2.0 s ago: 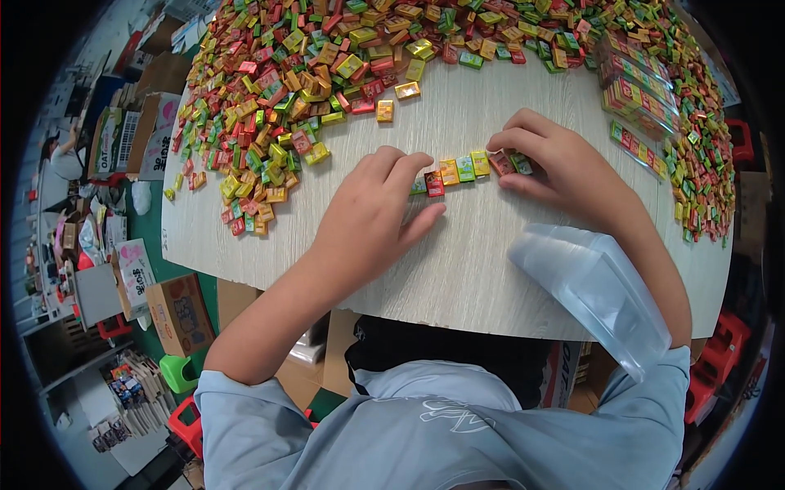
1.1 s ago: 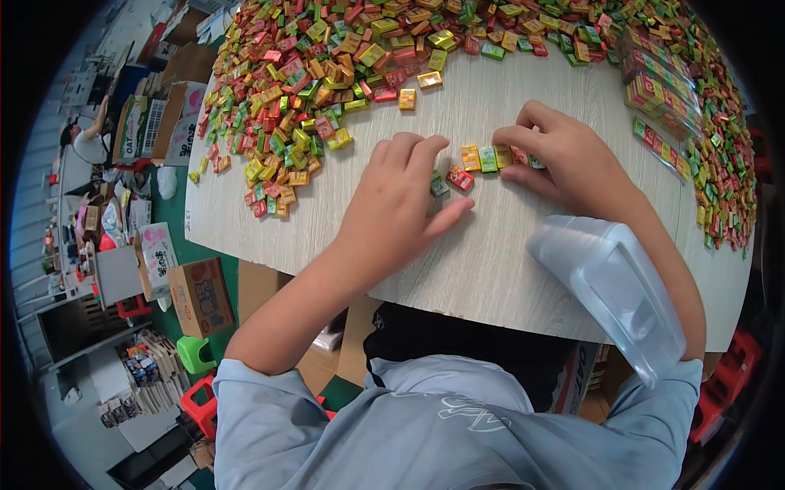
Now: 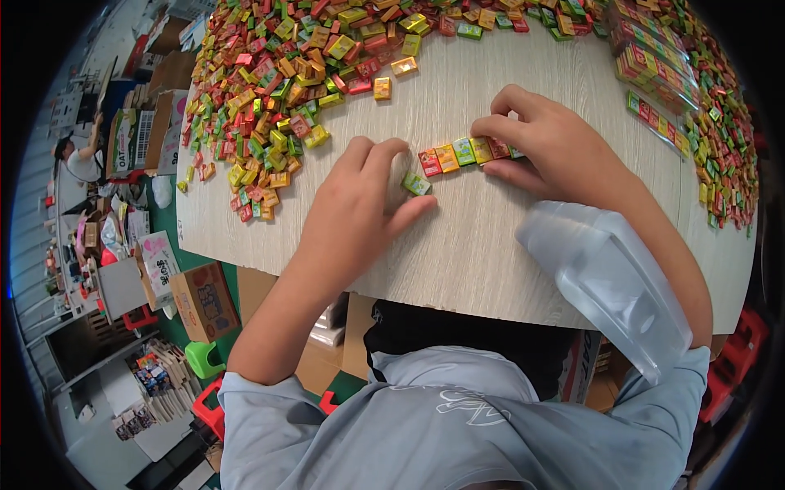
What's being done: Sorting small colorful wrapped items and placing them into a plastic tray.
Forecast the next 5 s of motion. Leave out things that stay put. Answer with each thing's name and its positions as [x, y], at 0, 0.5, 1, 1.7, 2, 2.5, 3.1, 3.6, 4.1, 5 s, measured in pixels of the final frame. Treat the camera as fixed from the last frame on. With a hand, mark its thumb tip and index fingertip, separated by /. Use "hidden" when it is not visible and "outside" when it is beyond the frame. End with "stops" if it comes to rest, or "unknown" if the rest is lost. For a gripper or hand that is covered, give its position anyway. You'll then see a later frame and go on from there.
row of colorful wrapped candies: [465, 152] [464, 152] [467, 151] [596, 52] [707, 341] [651, 328] [660, 324] [658, 343] [650, 343] [667, 118]
clear plastic tray: hidden hidden hidden [632, 296] [632, 296] [632, 296] [643, 294] [645, 311] [641, 314] [667, 123]
left hand: [423, 203]/[399, 152] [417, 185]/[415, 135] [451, 174]/[439, 135] [541, 68]/[553, 17] [631, 249]/[695, 229] [555, 266]/[620, 252] [551, 249]/[614, 238] [572, 254]/[623, 250] [566, 252]/[652, 224] [541, 197]/[574, 85]

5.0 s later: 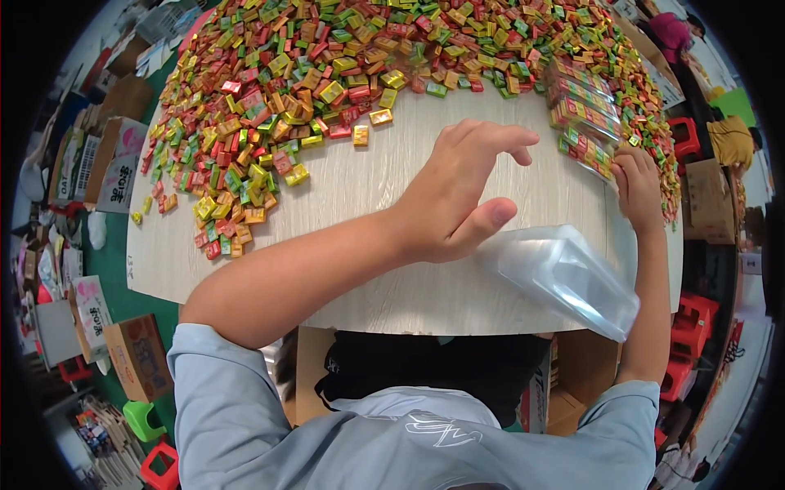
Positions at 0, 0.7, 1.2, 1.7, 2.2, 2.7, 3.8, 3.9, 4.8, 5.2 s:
green wrapped candy: [435, 89] [435, 89] [435, 89] [435, 89] [451, 101] [467, 113] [475, 116] [475, 116] [474, 115] [497, 202]
pink wrapped candy: hidden hidden hidden hidden hidden hidden [499, 200] [487, 208] [470, 196] [470, 196]
yellow wrapped candy: hidden hidden hidden hidden hidden hidden [474, 183] [474, 183] [449, 195] [449, 195]
orange wrapped candy: hidden hidden hidden hidden hidden hidden [443, 186] [441, 186] [420, 201] [418, 205]
red wrapped candy: hidden hidden hidden hidden hidden hidden [427, 204] [427, 204] [406, 215] [403, 215]
left hand: [513, 218]/[529, 137] [405, 190]/[386, 120] [393, 208]/[377, 139] [413, 176]/[401, 108] [447, 182]/[444, 107] [446, 200]/[456, 134] [409, 235]/[429, 173] [407, 225]/[427, 180] [387, 222]/[393, 208] [389, 224]/[406, 198]
right hand: [614, 166]/[618, 160] [598, 170]/[600, 155] [597, 171]/[600, 156] [597, 172]/[600, 156] [596, 170]/[599, 156] [595, 170]/[598, 157] [503, 199]/[498, 175] [494, 206]/[485, 176] [494, 138]/[485, 118] [506, 218]/[511, 201]

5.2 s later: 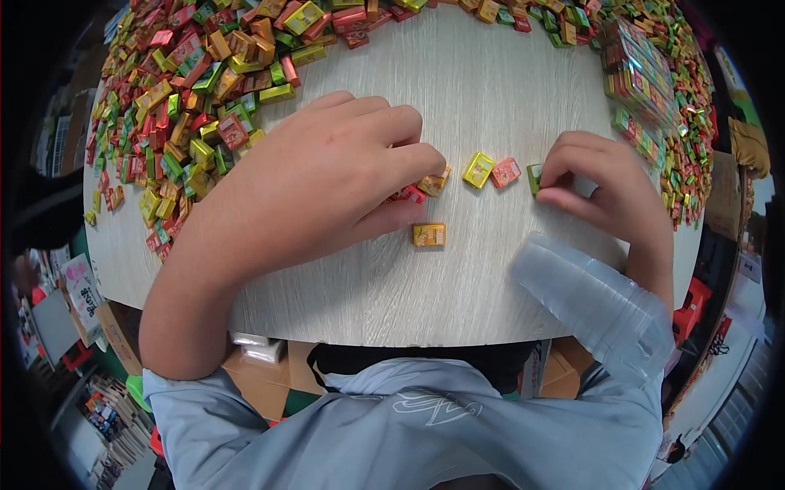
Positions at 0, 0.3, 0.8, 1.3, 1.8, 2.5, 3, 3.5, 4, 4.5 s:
green wrapped candy: [536, 179] [518, 177] [522, 171] [522, 169] [522, 169] [515, 173] [510, 178] [509, 176] hidden hidden
pink wrapped candy: [505, 173] [501, 173] [502, 171] [502, 170] [501, 170] [498, 173] [490, 175] [491, 172] [506, 167] [574, 167]
yellow wrapped candy: [478, 170] [478, 170] [478, 170] [478, 170] [478, 170] [479, 170] [471, 171] [473, 171] [488, 163] [485, 155]
orange wrapped candy: [434, 180] [455, 170] [458, 165] [458, 165] [458, 165] [457, 167] [449, 168] [452, 172] [469, 161] [464, 150]
orange wrapped candy: [428, 235] [428, 235] [425, 233] [418, 196] [400, 182] [409, 170] [410, 169] [427, 169] [442, 157] [438, 153]
red wrapped candy: [412, 194] [415, 208] [415, 211] hidden hidden [381, 184] [387, 184] [406, 169] [423, 156] [420, 156]
red wrapped candy: hidden hidden hidden hidden hidden [368, 211] [370, 201] [384, 176] [402, 161] [461, 143]
left hand: [393, 205]/[419, 171] [412, 226]/[459, 162] [405, 236]/[425, 181] [394, 210]/[386, 173] [392, 202]/[398, 158] [370, 232]/[376, 156] [369, 215]/[395, 148] [378, 189]/[424, 130] [402, 173]/[450, 120] [429, 175]/[439, 132]
right hand: [544, 200]/[554, 182] [512, 200]/[537, 174] [507, 196]/[504, 155] [508, 197]/[504, 158] [509, 191]/[503, 155] [501, 196]/[486, 141] [479, 196]/[468, 150] [479, 194]/[471, 146] [480, 183]/[475, 141] [473, 173]/[475, 136]

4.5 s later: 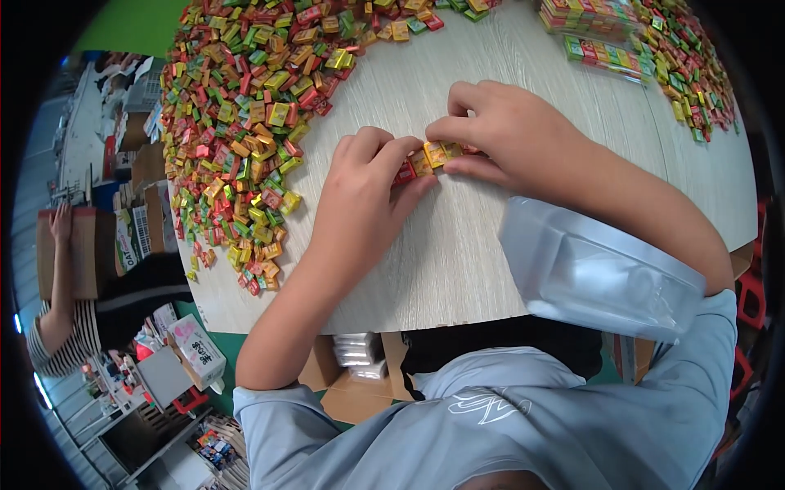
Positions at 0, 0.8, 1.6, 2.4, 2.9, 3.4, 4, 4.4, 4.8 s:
clear plastic tray: [619, 284] [619, 284] [619, 284] [592, 217] [597, 221] [596, 219] [594, 221] [589, 218] [596, 215]
green wrapped candy: hidden hidden [672, 310] [681, 304] [679, 324] stops
pink wrapped candy: [506, 125] [600, 53] [651, 278] [660, 278] [666, 289] stops
yellow wrapped candy: [453, 149] [573, 46] [640, 271] [644, 277] [651, 275] [648, 268] [645, 268] [651, 280] [657, 293]
orange wrapped candy: [435, 153] [540, 43] [627, 274] [629, 284] [633, 291] [630, 280] [630, 280] [636, 284] [641, 289]
orange wrapped candy: [421, 163] [491, 45] [592, 249] [599, 256] [605, 256] [605, 256] [605, 256] [604, 252] [613, 252]
red wrapped candy: [405, 171] [454, 56] [562, 247] [565, 234] [568, 234] [571, 229] [574, 230] [574, 230] [585, 235]
red wrapped candy: [395, 156] [435, 72] hidden hidden hidden hidden [552, 258] [554, 255] [560, 249]
left hand: [422, 182]/[412, 147] [483, 72]/[486, 10] [566, 253]/[614, 221] [571, 249]/[618, 208] [585, 258]/[622, 211] [585, 256]/[609, 210] [575, 256]/[579, 208] [575, 258]/[575, 210] [568, 255]/[583, 218]
right hand: [453, 167]/[439, 137] [541, 48]/outside [622, 288]/[671, 244] [663, 311]/[669, 299] [629, 283]/[653, 248] [624, 282]/[644, 252] [638, 286]/[656, 256] [635, 293]/[643, 267] [646, 276]/[644, 249]

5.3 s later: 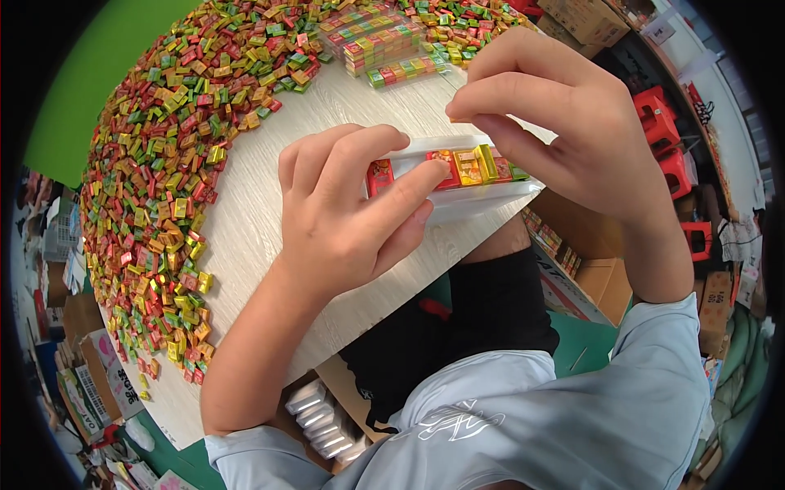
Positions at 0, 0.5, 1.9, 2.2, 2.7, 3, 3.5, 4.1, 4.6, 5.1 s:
clear plastic tray: [451, 174] [443, 171] [452, 171] [454, 171] [457, 172] [458, 177] [452, 173] [455, 168] [421, 134] [401, 51]
green wrapped candy: [518, 169] [518, 169] [518, 169] [518, 169] [518, 169] [518, 169] [518, 169] [507, 131] [495, 97] [462, 74]
pink wrapped candy: [502, 167] hidden hidden hidden [501, 168] [497, 168] [497, 168] [507, 155] [476, 110] [434, 44]
yellow wrapped candy: [486, 163] hidden [486, 161] [479, 166] [481, 168] [479, 171] [475, 169] [487, 160] [453, 121] [419, 46]
orange wrapped candy: [467, 167] [467, 167] [465, 161] [456, 161] [461, 168] [458, 175] [458, 175] [461, 164] [426, 129] [404, 48]
orange wrapped candy: [460, 118] [472, 139] [415, 174] [415, 174] [415, 174] [415, 174] [413, 174] [411, 175] [370, 150] [386, 50]
red wrapped candy: [444, 169] [430, 170] [430, 170] [430, 170] [430, 171] [429, 171] [429, 173] [436, 168] [399, 139] [395, 101]
red wrapped candy: [380, 178] [380, 178] [380, 178] hidden hidden hidden hidden [391, 188] [339, 159] [368, 52]
left hand: [412, 206]/[430, 171] [414, 216]/[393, 141] [439, 218]/[452, 168] [429, 217]/[457, 169] [420, 203]/[444, 168] [427, 193]/[452, 140] [429, 192]/[434, 144] [417, 200]/[425, 131] [385, 182]/[357, 92] [279, 109]/[269, 77]
right hand: [488, 117]/[462, 110] [487, 145]/[463, 122] [516, 173]/[503, 159] [512, 178]/[500, 163] [508, 190]/[498, 160] [496, 205]/[490, 155] [500, 191]/[489, 156] [502, 186]/[517, 154] [478, 150]/[494, 114] [450, 53]/[451, 40]

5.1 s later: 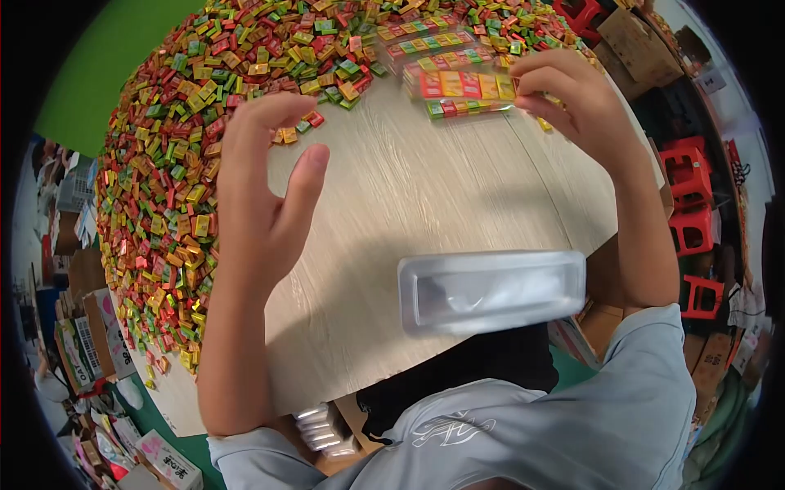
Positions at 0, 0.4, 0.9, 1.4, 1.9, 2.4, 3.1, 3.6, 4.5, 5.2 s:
clear plastic tray: [466, 87] [460, 107] [458, 103] [440, 103] [441, 100] [447, 95] [457, 96] stops
green wrapped candy: [535, 148] [515, 117] [500, 95] [483, 92] [481, 89] [484, 84] hidden hidden hidden hidden
pink wrapped candy: [505, 87] [495, 92] [486, 98] [470, 96] [469, 93] [473, 87] hidden hidden hidden hidden
yellow wrapped candy: [488, 86] [473, 102] [472, 99] [454, 97] [455, 94] [463, 90] hidden hidden hidden hidden
orange wrapped candy: [471, 85] [460, 104] [460, 100] [442, 99] [444, 97] [451, 93] hidden hidden hidden hidden
orange wrapped candy: [450, 83] [442, 94] [435, 104] [415, 107] [418, 103] [428, 98] hidden hidden hidden hidden
red wrapped candy: [453, 162] [449, 127] [446, 102] [429, 102] [431, 100] [439, 95] hidden hidden hidden hidden
red wrapped candy: [430, 85] [431, 110] [420, 106] [401, 111] [405, 108] [415, 102] hidden hidden hidden hidden
red wrapped candy: hidden hidden hidden hidden hidden hidden [321, 201] [320, 199] [327, 197] [337, 179]
yellow wrapped candy: hidden hidden hidden hidden hidden hidden [340, 203] [336, 203] [339, 194] [349, 172]
orange wrapped candy: hidden hidden hidden hidden hidden hidden [313, 214] [320, 217] [336, 228] [328, 227]
orange wrapped candy: hidden hidden hidden hidden hidden hidden [328, 221] [328, 221] [351, 239] [349, 238]
orange wrapped candy: hidden hidden hidden hidden hidden hidden [359, 219] [360, 211] [355, 190] hidden
left hand: [318, 148]/[309, 106] [330, 174]/[325, 142] [371, 159]/[366, 149] [400, 140]/[382, 139] [310, 124]/[280, 87] [340, 182]/[320, 135] [304, 236]/[295, 201] [312, 244]/[311, 213] [336, 250]/[330, 207] [305, 212]/[284, 169]
right hand: [522, 102]/[527, 89] [495, 109]/[490, 97] [504, 111]/[507, 73] [484, 111]/[482, 71] [482, 105]/[482, 64] [495, 92]/[492, 64] [369, 207]/[354, 192] [374, 221]/[377, 201] [348, 207]/[321, 186] [352, 189]/[339, 164]

